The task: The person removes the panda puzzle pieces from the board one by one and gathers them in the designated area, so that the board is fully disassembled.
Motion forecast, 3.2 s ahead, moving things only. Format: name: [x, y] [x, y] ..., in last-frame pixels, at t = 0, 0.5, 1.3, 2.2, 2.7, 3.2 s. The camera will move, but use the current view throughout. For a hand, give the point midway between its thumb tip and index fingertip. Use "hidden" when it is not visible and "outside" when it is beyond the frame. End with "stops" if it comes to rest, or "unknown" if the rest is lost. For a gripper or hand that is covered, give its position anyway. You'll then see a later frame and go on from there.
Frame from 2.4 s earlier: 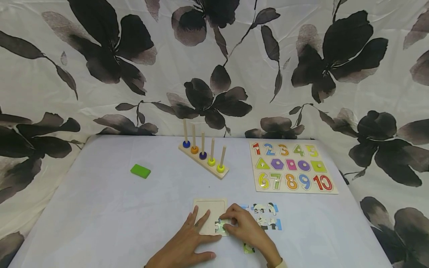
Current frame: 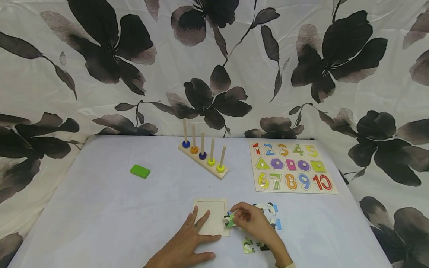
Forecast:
green panda puzzle piece: [230, 220] [247, 219] [269, 223] [281, 241] stops
right hand: [225, 214] [241, 212] [263, 216] [275, 236] stops

